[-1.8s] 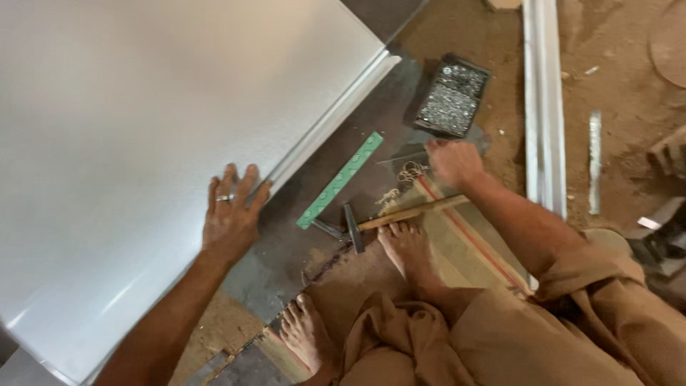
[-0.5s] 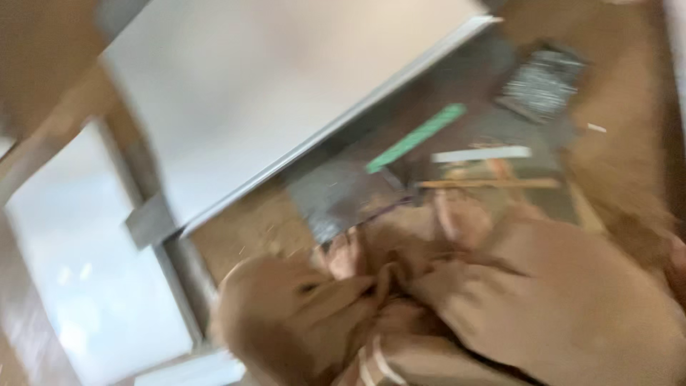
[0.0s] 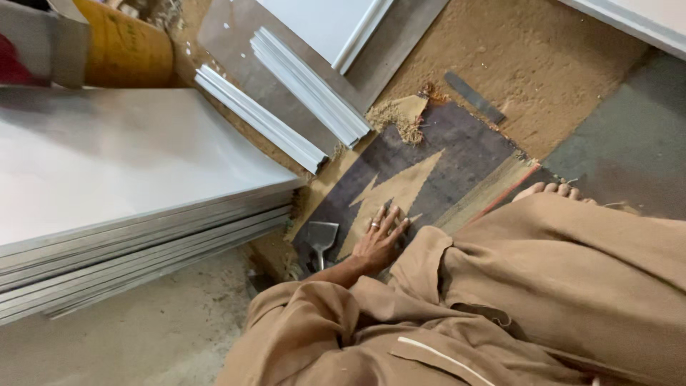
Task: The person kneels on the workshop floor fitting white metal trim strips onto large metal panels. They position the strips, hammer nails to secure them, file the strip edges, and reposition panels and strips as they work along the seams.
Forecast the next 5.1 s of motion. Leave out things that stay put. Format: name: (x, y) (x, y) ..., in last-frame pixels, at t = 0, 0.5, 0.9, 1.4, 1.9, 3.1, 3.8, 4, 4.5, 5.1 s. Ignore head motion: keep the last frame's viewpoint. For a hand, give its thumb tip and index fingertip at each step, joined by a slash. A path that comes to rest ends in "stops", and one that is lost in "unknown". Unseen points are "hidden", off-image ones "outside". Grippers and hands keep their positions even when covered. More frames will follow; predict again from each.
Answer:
dark flat metal file: (474, 96) (477, 103) outside outside outside outside outside outside outside outside
left hand: (399, 253)/(406, 224) (484, 112)/(500, 108) outside outside outside outside outside outside outside outside

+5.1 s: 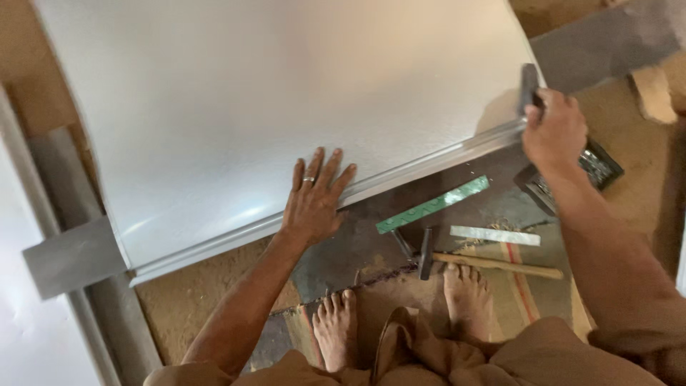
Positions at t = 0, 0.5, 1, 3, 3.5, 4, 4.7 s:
dark flat metal file: (530, 94) (235, 195) (130, 266) (544, 307) stops
long ribbed metal trim strip: hidden hidden hidden (685, 257) outside outside outside
left hand: (338, 211)/(348, 165) (287, 219)/(278, 178) (310, 182)/(294, 158) unknown
right hand: (538, 108)/(547, 93) (275, 185)/(261, 173) (167, 254)/(156, 248) (648, 308)/outside (654, 310)/outside (652, 314)/outside outside

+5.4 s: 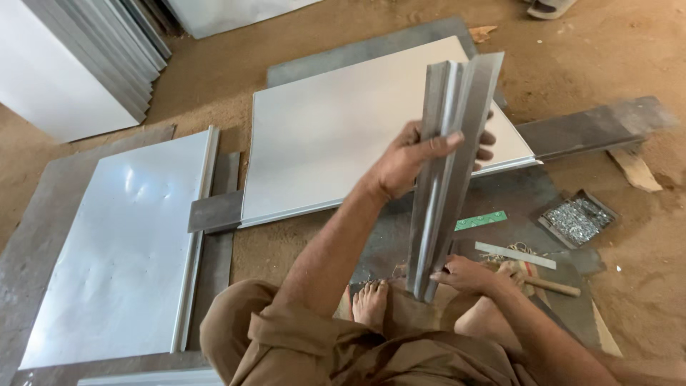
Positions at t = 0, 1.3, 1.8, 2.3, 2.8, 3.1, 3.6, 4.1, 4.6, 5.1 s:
long ribbed metal trim strip: (450, 166) (500, 197) (542, 148) (538, 146) (563, 146) (591, 139) (572, 145) (446, 132) (380, 158) (412, 155)
long ribbed metal trim strip: (450, 166) (499, 190) (537, 143) (527, 146) (551, 148) (581, 143) (564, 149) (438, 120) (371, 140) (346, 160)
left hand: (457, 138)/(481, 121) (470, 200)/(501, 215) (482, 192)/(514, 204) (487, 191)/(523, 221) (500, 208)/(527, 244) (491, 227)/(533, 226) (529, 208)/(531, 222) (441, 149)/(438, 139) (408, 184)/(394, 173) (357, 184)/(340, 179)
right hand: (434, 273)/(437, 272) (584, 146)/(475, 163) outside/(528, 43) (635, 90)/(508, 123) (649, 138)/(519, 168) outside/(580, 74) (646, 105)/(551, 132) (432, 118)/(439, 98) (391, 171)/(395, 165) (415, 165)/(421, 151)

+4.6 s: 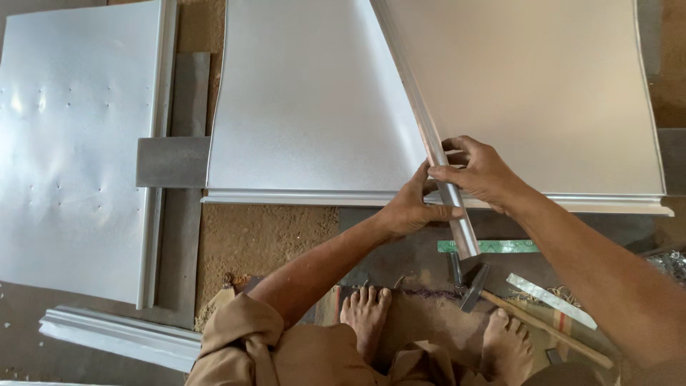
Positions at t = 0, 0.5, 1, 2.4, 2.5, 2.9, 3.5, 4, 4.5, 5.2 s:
long ribbed metal trim strip: (420, 113) (469, 111) (500, 167) (457, 118) (459, 117) (468, 122) (469, 125) (455, 135) (461, 144) (466, 141)
long ribbed metal trim strip: (418, 113) (357, 128) (426, 108) stops
wooden-handled hammer: (527, 318) (527, 318) (502, 305) (544, 339) stops
green patterned flat strip: (493, 247) (493, 247) (493, 247) (508, 280) (509, 277) (584, 208) (576, 195) (567, 192) stops
left hand: (458, 213)/(437, 161) (376, 164)/(353, 139) (318, 297)/(312, 289) (502, 202)/(493, 150) (499, 206)/(496, 150) (485, 205)/(495, 158) (497, 125)/(468, 126) (472, 123)/(457, 130) (470, 144)/(453, 137) (474, 219)/(492, 162)
right hand: (435, 170)/(442, 146) (474, 154)/(489, 130) (500, 310)/(514, 300) (508, 287)/(507, 267) (511, 292)/(514, 272) (600, 210)/(588, 200) (590, 191)/(580, 183) (583, 192)/(574, 182) (583, 194)/(576, 186) (578, 194)/(572, 189)

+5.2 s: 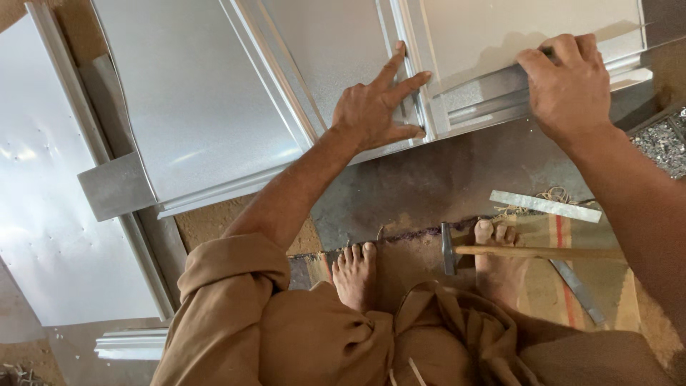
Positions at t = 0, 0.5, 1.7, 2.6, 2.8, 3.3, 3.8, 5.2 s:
large flat metal panel: (364, 59) (364, 59) (364, 59) (364, 59) (364, 59) (343, 99) (319, 103) (274, 103)
long ribbed metal trim strip: (412, 48) outside outside (400, 20) (406, 44) (421, 68) (424, 65) (420, 76)
wooden-handled hammer: (518, 252) (518, 252) (518, 252) (518, 252) (518, 252) (518, 252) (518, 252) (493, 112)
green patterned flat strip: (525, 77) (504, 131) (460, 161) stops
left hand: (424, 144)/(428, 71) (401, 127)/(418, 85) (429, 139)/(424, 81) (396, 130)/(417, 91) (397, 127)/(417, 95) (395, 115)/(418, 76) (393, 112)/(416, 66) (412, 125)/(425, 101)
right hand: (537, 74)/(528, 70) (518, 129)/(507, 115) (635, 156)/(657, 136) outside (664, 153)/(656, 164) (477, 143)/(473, 140) (445, 99)/(447, 105) (516, 152)/(544, 161)

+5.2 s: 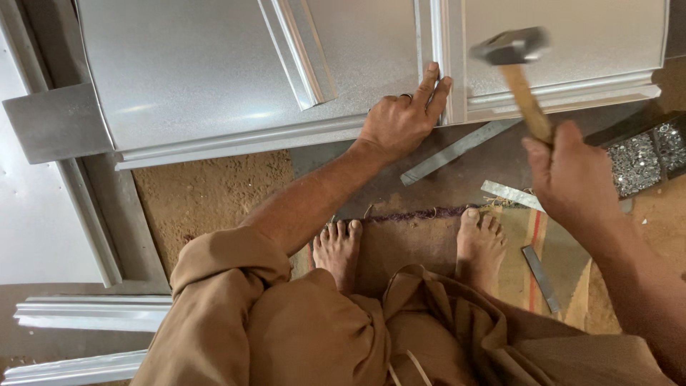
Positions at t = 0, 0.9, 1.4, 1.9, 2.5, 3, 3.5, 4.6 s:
large flat metal panel: (370, 48) (370, 48) (370, 48) (370, 48) (378, 50) (389, 52) (393, 45) (385, 18)
long ribbed metal trim strip: (442, 48) (441, 23) outside outside (442, 44) (449, 50) (466, 50) (443, 41)
wooden-handled hammer: (525, 96) (609, 198) outside (469, 238) (477, 237) stops
left hand: (423, 101)/(441, 77) (424, 102)/(442, 79) (423, 103)/(443, 77) (418, 99)/(441, 72) (352, 118)/(367, 92) (351, 120)/(369, 97) (346, 114)/(361, 88) (357, 119)/(356, 121)
right hand: (530, 142)/(552, 155) (672, 154)/(619, 165) (495, 186)/(503, 191) (495, 250)/(496, 259) (471, 195)/(471, 197) (451, 178)/(455, 186) (448, 126)/(444, 129) (443, 155)/(444, 146)

